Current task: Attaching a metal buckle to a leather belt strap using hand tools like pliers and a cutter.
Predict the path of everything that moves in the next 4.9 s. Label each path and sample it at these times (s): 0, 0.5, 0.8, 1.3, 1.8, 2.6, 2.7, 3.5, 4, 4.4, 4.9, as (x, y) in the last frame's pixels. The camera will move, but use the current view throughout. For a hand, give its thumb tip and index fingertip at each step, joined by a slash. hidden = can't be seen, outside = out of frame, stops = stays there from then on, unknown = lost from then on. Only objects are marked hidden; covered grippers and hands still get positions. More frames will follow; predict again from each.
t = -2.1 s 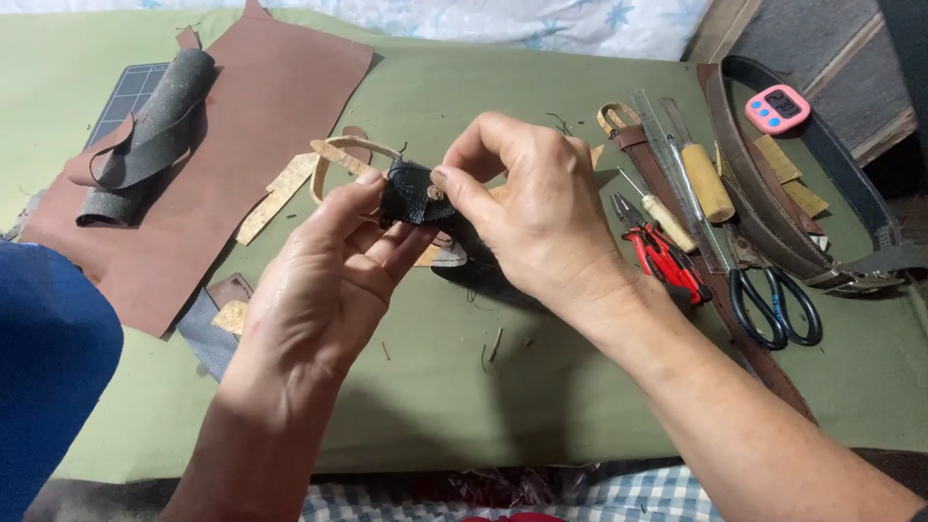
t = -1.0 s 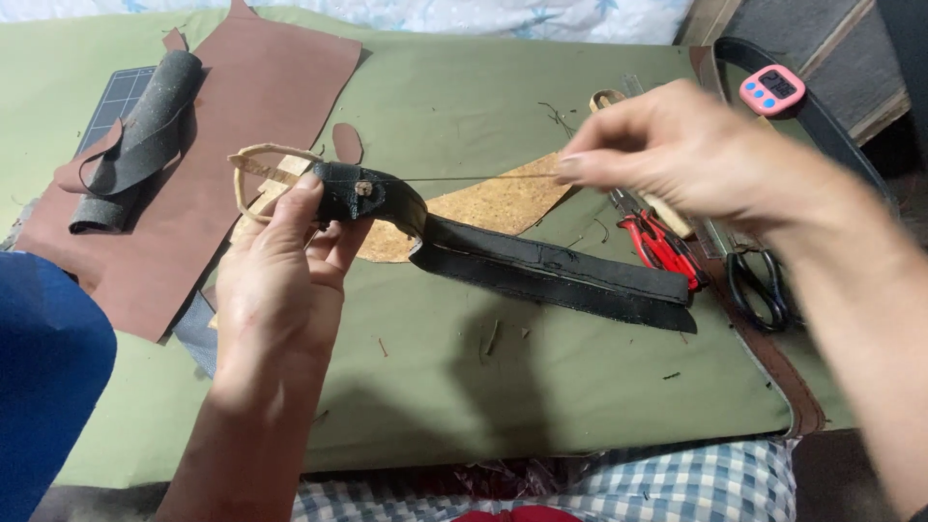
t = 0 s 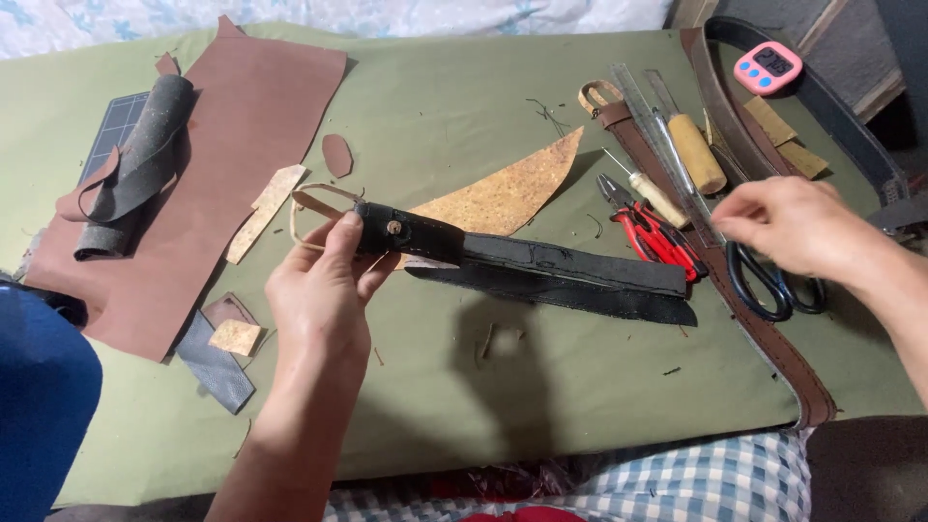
black leather belt with tan buckle: (435, 241) (396, 223) (385, 220) (389, 218) (348, 206) (392, 202) (392, 204) (378, 203) (381, 205) (380, 206) (352, 215)
red thread snips: (650, 236) (650, 236) (650, 236) (686, 194) (389, 230) (372, 224) (372, 225) (388, 230) (380, 228) (381, 230) (401, 219)
left hand: (349, 218)/(356, 220) (282, 208)/(283, 210) (272, 200)/(272, 200) (285, 202)/(286, 202) (313, 203)/(327, 202) (334, 207)/(336, 200) (338, 208)/(331, 203) (336, 211)/(342, 208) (341, 218)/(347, 215) (341, 218)/(338, 222) (315, 220)/(321, 220)
right hand: (714, 227)/(713, 223) (836, 210)/(823, 207) (675, 248)/(682, 240) (679, 211)/(699, 220) (383, 259)/(372, 224) (376, 249)/(400, 247) (374, 251)/(399, 243) (392, 245)/(401, 245) (380, 249)/(394, 246) (384, 247)/(393, 249) (393, 238)/(403, 221)

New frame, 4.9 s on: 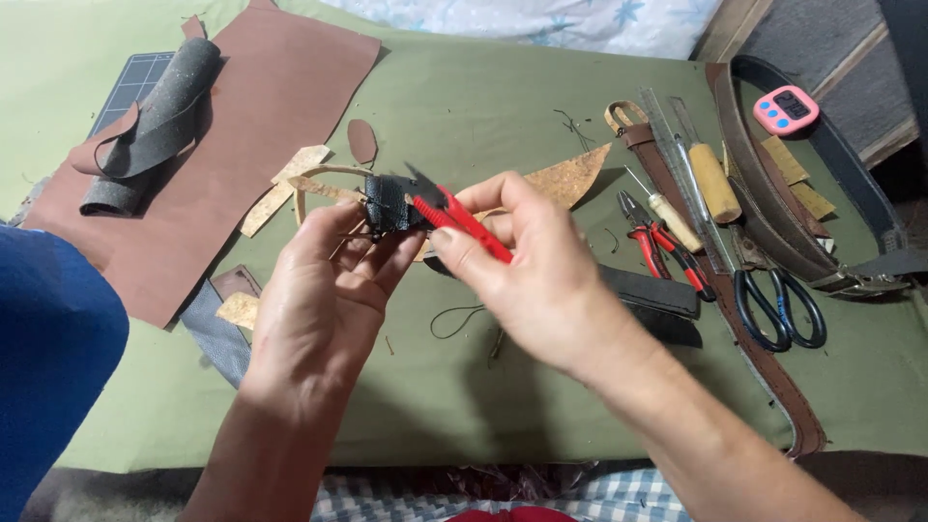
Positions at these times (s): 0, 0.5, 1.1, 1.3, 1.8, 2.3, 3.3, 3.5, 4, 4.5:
black leather belt with tan buckle: (394, 206) (410, 201) (446, 211) (447, 212) (429, 218) (428, 218) (418, 210) (415, 210) (426, 185) (432, 190)
red thread snips: (452, 216) (463, 181) (494, 149) (494, 153) (474, 173) (478, 174) (456, 240) (454, 243) (444, 239) (444, 234)
left hand: (358, 206)/(363, 207) (361, 204)/(354, 194) (383, 168)/(353, 152) (413, 173)/(385, 162) (401, 172)/(396, 173) (394, 169)/(392, 183) (385, 181)/(390, 188) (384, 185)/(390, 190) (393, 186)/(398, 198) (398, 192)/(400, 200)
right hand: (438, 235)/(447, 218) (445, 199)/(448, 176) (445, 178)/(479, 190) (445, 174)/(479, 189) (432, 192)/(461, 207) (435, 190)/(451, 196) (449, 210)/(422, 247) (447, 214)/(418, 250) (442, 208)/(409, 242) (442, 211)/(422, 245)

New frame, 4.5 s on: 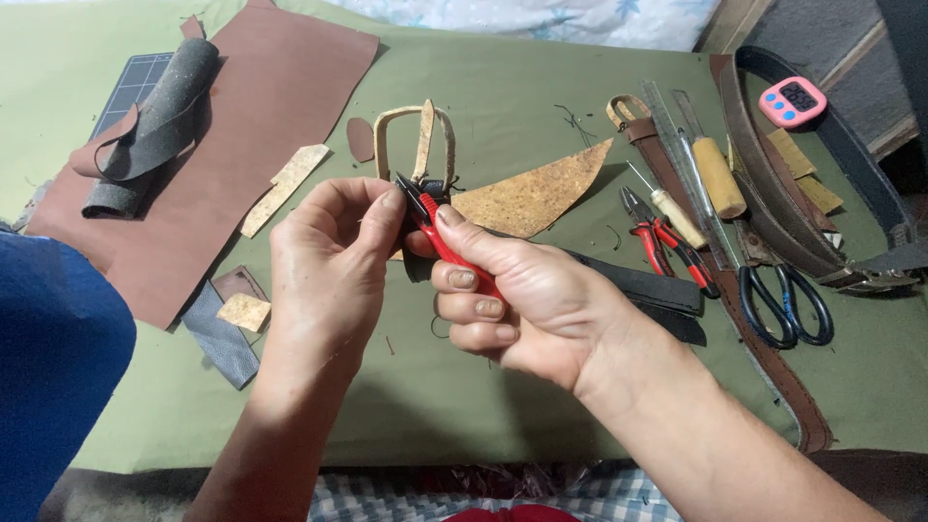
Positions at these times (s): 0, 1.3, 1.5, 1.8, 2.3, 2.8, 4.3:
black leather belt with tan buckle: (429, 190) (442, 213) (444, 212) (425, 225) (417, 221) (393, 197) (385, 191)
red thread snips: (442, 235) (511, 144) (518, 138) (492, 148) (467, 153) (421, 164) (445, 203)
left hand: (395, 192)/(398, 200) (360, 176)/(367, 172) (268, 311)/(264, 322) (273, 269)/(288, 228) (407, 171)/(405, 161) (362, 152)/(361, 147) (355, 159)/(353, 150)
right hand: (440, 211)/(420, 246) (446, 174)/(463, 174) (457, 173)/(471, 172) (428, 184)/(457, 195) (426, 177)/(435, 186) (432, 171)/(409, 211) (441, 159)/(403, 214)

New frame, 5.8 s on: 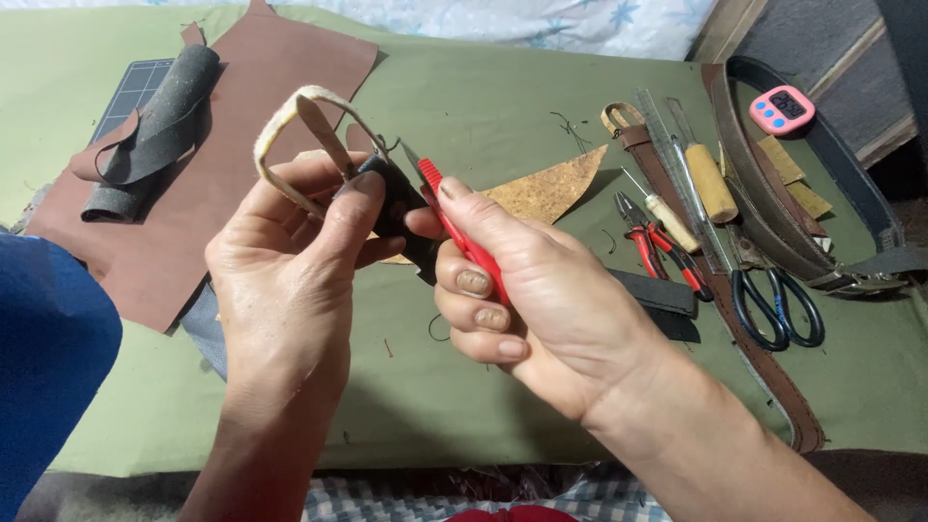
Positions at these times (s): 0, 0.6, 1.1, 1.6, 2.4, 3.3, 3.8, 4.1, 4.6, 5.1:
black leather belt with tan buckle: (394, 206) (394, 206) (399, 209) (400, 212) (395, 205) (406, 222) (410, 222) (412, 221) (411, 225) (422, 239)
red thread snips: (451, 215) (449, 221) (444, 213) (435, 196) (451, 223) (444, 166) (436, 184) (470, 206) (449, 193) (435, 190)
left hand: (369, 176)/(369, 167) (369, 179)/(368, 177) (375, 184)/(375, 179) (375, 182)/(367, 183) (369, 183)/(369, 177) (364, 183)/(366, 164) (371, 187)/(370, 167) (368, 190)/(369, 164) (368, 189)/(362, 165) (392, 201)/(359, 166)
right hand: (448, 179)/(413, 228) (450, 177)/(400, 228) (445, 181)/(415, 234) (444, 190)/(419, 233) (451, 179)/(407, 235) (459, 169)/(441, 226) (450, 184)/(438, 248) (467, 176)/(449, 248) (462, 181)/(444, 256) (454, 186)/(446, 257)

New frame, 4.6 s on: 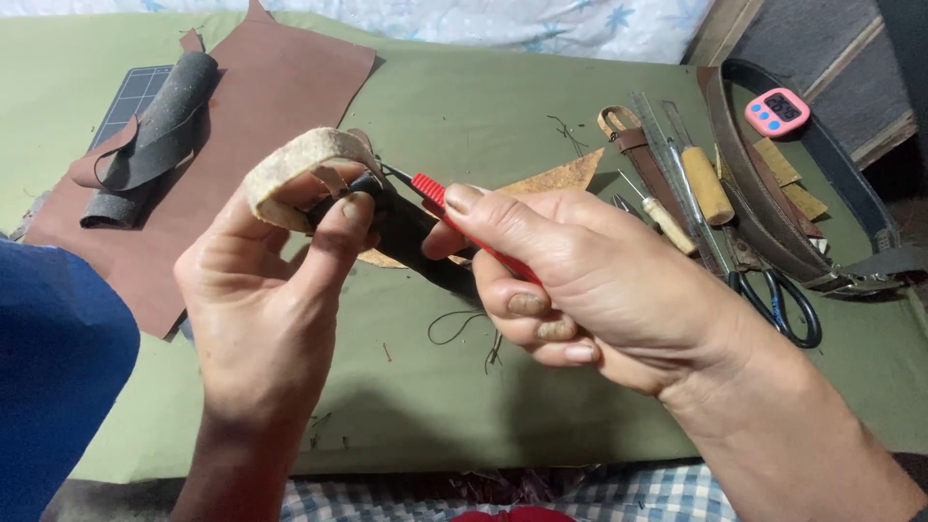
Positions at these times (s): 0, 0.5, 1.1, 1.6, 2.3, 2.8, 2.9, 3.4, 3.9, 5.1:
black leather belt with tan buckle: (403, 232) (413, 246) (410, 241) (377, 212) (387, 226) (388, 225) (389, 228) (388, 230) (394, 231) (392, 240)
red thread snips: (441, 200) (426, 197) (434, 196) (446, 222) (454, 224) (450, 222) (447, 222) (423, 193) (428, 190) (415, 196)
left hand: (360, 197)/(354, 172) (384, 208)/(350, 174) (361, 207)/(341, 174) (331, 176)/(332, 160) (348, 196)/(356, 173) (349, 195)/(357, 173) (349, 196)/(356, 174) (346, 194)/(356, 172) (351, 199)/(354, 172) (369, 193)/(327, 170)
right hand: (453, 188)/(436, 262) (445, 193)/(438, 263) (456, 194)/(449, 263) (447, 176)/(407, 250) (454, 180)/(412, 257) (450, 183)/(410, 258) (447, 185)/(411, 262) (448, 199)/(423, 259) (448, 189)/(421, 262) (440, 198)/(419, 265)

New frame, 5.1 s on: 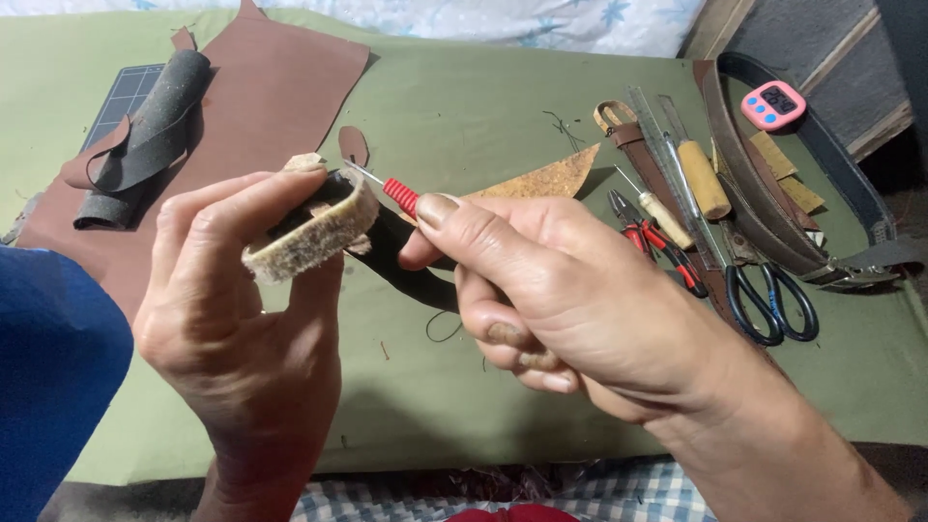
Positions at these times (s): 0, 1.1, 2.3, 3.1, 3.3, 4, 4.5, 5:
black leather belt with tan buckle: (383, 244) (394, 258) (407, 267) (402, 269) (402, 270) (377, 236) stops
red thread snips: (406, 199) (434, 206) (450, 214) (452, 219) (441, 214) (459, 232) (426, 246) (418, 236)
left hand: (359, 196)/(315, 173) (383, 202)/(343, 187) (400, 213)/(365, 192) (393, 209)/(364, 195) (397, 211)/(362, 196) (333, 201)/(308, 172) (336, 204)/(332, 180) (346, 211)/(343, 192)
right hand: (431, 200)/(411, 268) (450, 200)/(433, 271) (468, 210)/(460, 275) (465, 201)/(447, 277) (464, 215)/(447, 273) (457, 194)/(425, 263) (425, 202)/(377, 271) (424, 207)/(393, 269)

